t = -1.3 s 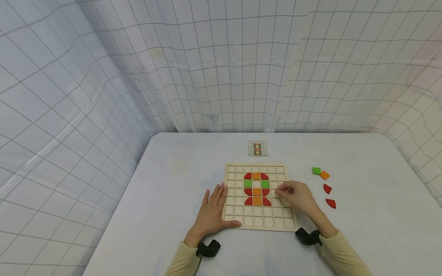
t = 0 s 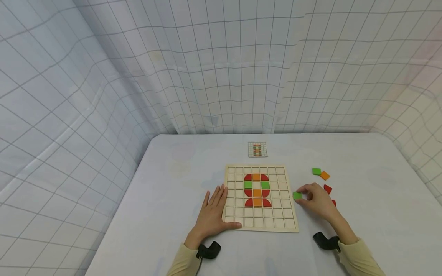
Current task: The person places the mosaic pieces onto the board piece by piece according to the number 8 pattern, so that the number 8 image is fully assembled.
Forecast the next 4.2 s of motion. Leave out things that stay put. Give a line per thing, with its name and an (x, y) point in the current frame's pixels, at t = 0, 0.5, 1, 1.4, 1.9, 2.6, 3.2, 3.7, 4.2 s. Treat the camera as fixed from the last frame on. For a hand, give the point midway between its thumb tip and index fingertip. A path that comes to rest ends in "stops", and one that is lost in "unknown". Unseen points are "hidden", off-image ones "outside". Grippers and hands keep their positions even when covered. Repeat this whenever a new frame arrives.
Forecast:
green square tile: (298, 196) (300, 198) (296, 195) (276, 201) (256, 210) (249, 212) stops
right hand: (290, 197) (293, 199) (288, 197) (270, 201) (248, 209) (242, 210) (241, 210) (247, 210) (284, 198)

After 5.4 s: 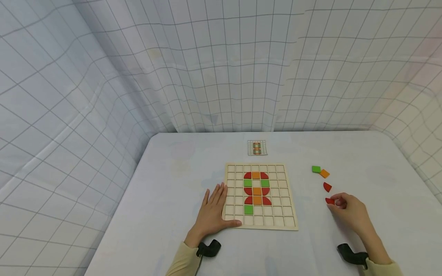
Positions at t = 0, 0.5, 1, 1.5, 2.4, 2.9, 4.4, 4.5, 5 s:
red quarter-circle tile: (330, 201) (321, 203) (289, 204) (258, 215) (248, 220) stops
right hand: (324, 204) (314, 205) (283, 205) (251, 214) (241, 217) (242, 218) (241, 220) (241, 220) (253, 209)

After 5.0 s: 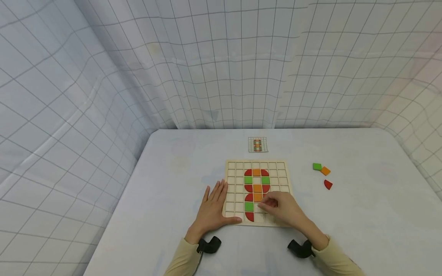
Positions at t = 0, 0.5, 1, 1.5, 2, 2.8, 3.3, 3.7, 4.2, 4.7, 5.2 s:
orange square tile: (325, 171) (325, 171) (325, 172) (323, 177) (314, 177) (261, 215) (258, 217) stops
right hand: (253, 206) (307, 174) (317, 173) (315, 178) (305, 178) (255, 215) (252, 216) (252, 215) (281, 192) (320, 183) (320, 189)

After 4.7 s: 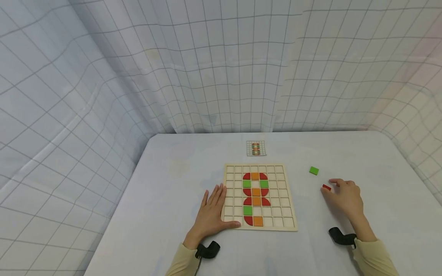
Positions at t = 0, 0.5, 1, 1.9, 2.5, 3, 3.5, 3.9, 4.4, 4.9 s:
red quarter-circle tile: (327, 188) (325, 189) (314, 194) (270, 219) stops
right hand: (319, 186) (318, 191) (306, 195) (264, 219) (262, 219) (260, 219) (261, 219) (260, 219) (264, 209) (311, 166)

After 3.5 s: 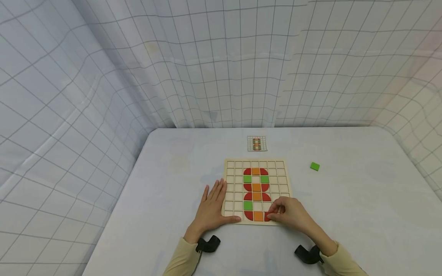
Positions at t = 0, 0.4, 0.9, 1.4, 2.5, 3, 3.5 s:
green square tile: (315, 166) (315, 166) (315, 166) (314, 166) (275, 195) (267, 204) (267, 206)
right hand: (261, 215) (260, 214) (265, 205) (313, 163) (269, 193) (261, 202) (261, 203)

